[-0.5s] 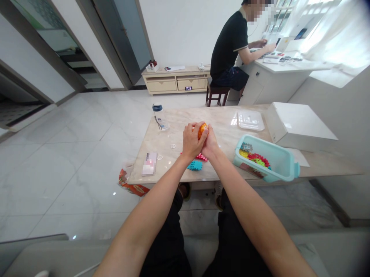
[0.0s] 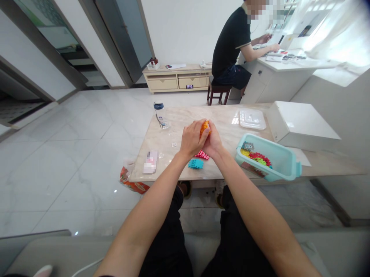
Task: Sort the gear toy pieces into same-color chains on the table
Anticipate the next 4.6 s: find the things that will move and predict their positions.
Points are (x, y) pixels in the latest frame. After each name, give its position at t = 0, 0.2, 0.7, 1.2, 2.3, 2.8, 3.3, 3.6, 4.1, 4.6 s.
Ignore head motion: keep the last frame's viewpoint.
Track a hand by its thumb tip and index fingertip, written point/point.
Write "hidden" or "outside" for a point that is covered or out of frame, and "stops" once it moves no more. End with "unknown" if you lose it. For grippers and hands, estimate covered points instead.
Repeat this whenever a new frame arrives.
orange gear stack: (203, 130) (204, 134) (199, 134) (202, 136) (196, 135) (198, 127) (215, 130) (224, 132) (221, 134) (218, 136)
orange gear stack: (206, 125) (207, 127) (204, 129) (204, 132) (197, 129) (206, 124) (223, 126) (233, 127) (224, 129) (223, 128)
left hand: (209, 129)/(208, 120) (212, 141)/(209, 122) (206, 141)/(204, 123) (208, 145)/(205, 125) (190, 126)/(195, 130) (192, 122)/(196, 124) unknown
right hand: (207, 120)/(200, 124) (208, 120)/(202, 124) (203, 123)/(197, 126) (203, 127)/(198, 130) (200, 122)/(197, 129) (204, 118)/(198, 125) unknown

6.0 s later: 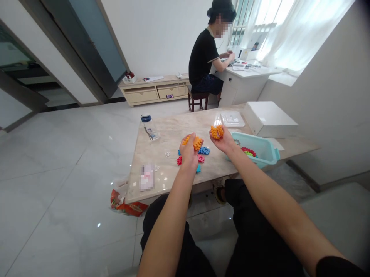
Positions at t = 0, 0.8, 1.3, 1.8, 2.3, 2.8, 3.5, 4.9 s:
orange gear stack: (194, 142) (178, 138) (173, 141) (174, 141) (172, 141) (156, 143) (161, 143) (187, 152)
orange gear stack: (217, 132) (200, 138) (194, 143) (191, 143) (189, 143) (186, 143) hidden (182, 145)
left hand: (195, 132)/(190, 136) (175, 128)/(173, 133) (169, 131)/(167, 136) (171, 131)/(169, 136) (167, 131)/(167, 136) (152, 132)/(151, 138) (156, 133)/(155, 138) (196, 155)/(197, 152)
right hand: (221, 125)/(217, 126) (199, 130)/(199, 134) (192, 136)/(195, 139) (188, 135)/(190, 138) (183, 143)/(185, 137) (189, 140)/(191, 135) (178, 148)/(174, 146) (186, 163)/(181, 154)

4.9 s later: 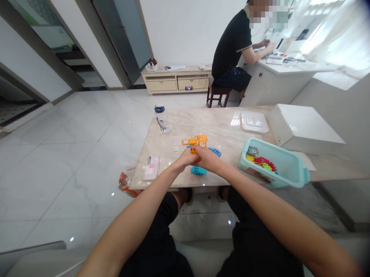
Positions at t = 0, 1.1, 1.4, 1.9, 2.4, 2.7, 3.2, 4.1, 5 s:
orange gear stack: (194, 151) (193, 150) (196, 151) (196, 148) (200, 145) (205, 144) (205, 145) (204, 138) (205, 138)
left hand: (204, 157)/(206, 153) (195, 145)/(200, 147) (199, 147)/(201, 151) (198, 144)/(200, 150) (193, 145)/(190, 150) (187, 148)/(185, 150) (200, 173)/(194, 170) (198, 186)/(196, 178) (198, 182)/(194, 176)
right hand: (191, 163)/(188, 152) (189, 156)/(187, 145) (189, 157)/(188, 144) (189, 156)/(189, 143) (196, 150)/(198, 140) (201, 149)/(203, 140) (202, 152)/(204, 144) (205, 143)/(208, 136) (208, 140)/(207, 137)

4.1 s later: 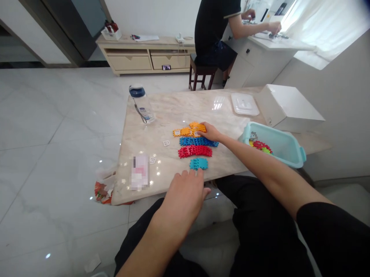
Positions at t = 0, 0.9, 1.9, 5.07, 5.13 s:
orange gear stack: (198, 127) (199, 127) (211, 133) stops
gray gear stack: (254, 135) (254, 135) (251, 133) (240, 140) (239, 140)
left hand: (208, 189)/(202, 178) (206, 183)/(197, 175) (263, 184)/(251, 175) (244, 196)/(233, 186) (244, 196)/(233, 187)
right hand: (198, 132)/(200, 124) (205, 129)/(203, 125) (257, 131)/(256, 135) (237, 147)/(238, 144) (238, 147)/(239, 144)

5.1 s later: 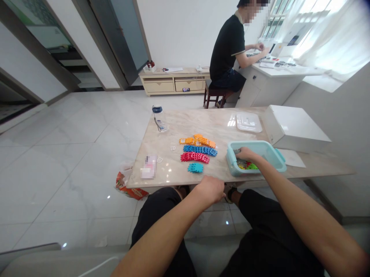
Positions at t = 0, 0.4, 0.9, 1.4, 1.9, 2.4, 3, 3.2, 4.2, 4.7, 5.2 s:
gray gear stack: (238, 152) (239, 150) (256, 140) (211, 135) (195, 140) (195, 139) (194, 136) (194, 138) (199, 130) (195, 135) (196, 137)
left hand: (227, 197)/(220, 189) (223, 196)/(217, 189) (206, 156)/(204, 157) (198, 127)/(204, 133) (195, 137)/(198, 136) (193, 132)/(197, 136) (192, 130)/(196, 133) (193, 132)/(196, 134) (202, 135)/(197, 130) (201, 139)/(196, 134) (198, 145)/(192, 135)
right hand: (235, 158)/(237, 156) (237, 155)/(240, 153) (248, 141)/(253, 140) (207, 138)/(211, 133) (191, 148)/(192, 138) (189, 145)/(193, 134) (187, 143)/(192, 131) (188, 145)/(191, 133) (199, 129)/(195, 134) (195, 133)/(193, 135) (189, 137)/(196, 131)

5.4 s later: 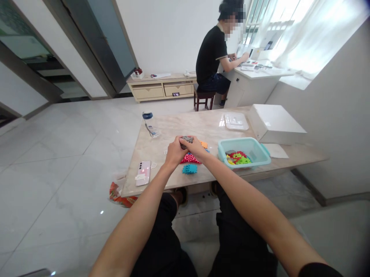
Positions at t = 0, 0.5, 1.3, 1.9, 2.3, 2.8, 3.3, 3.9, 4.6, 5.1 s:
gray gear stack: (186, 142) (192, 144) (192, 151) (193, 151) (191, 149) (192, 149) (190, 148) (190, 148) (189, 148) (192, 150)
left hand: (191, 149)/(186, 138) (194, 148)/(192, 136) (192, 154)/(187, 142) (196, 158)/(193, 142) (195, 154)/(194, 142) (196, 157)/(194, 140) (196, 156)/(193, 141) (195, 155)/(191, 141) (194, 154)/(189, 142) (197, 156)/(193, 143)
right hand: (181, 140)/(186, 137) (189, 136)/(188, 139) (185, 148)/(185, 147) (185, 148)/(185, 146) (185, 144)/(184, 144) (185, 149)/(185, 146) (185, 147)/(184, 146) (186, 143)/(186, 144) (189, 144)/(188, 143) (188, 146)/(187, 146)

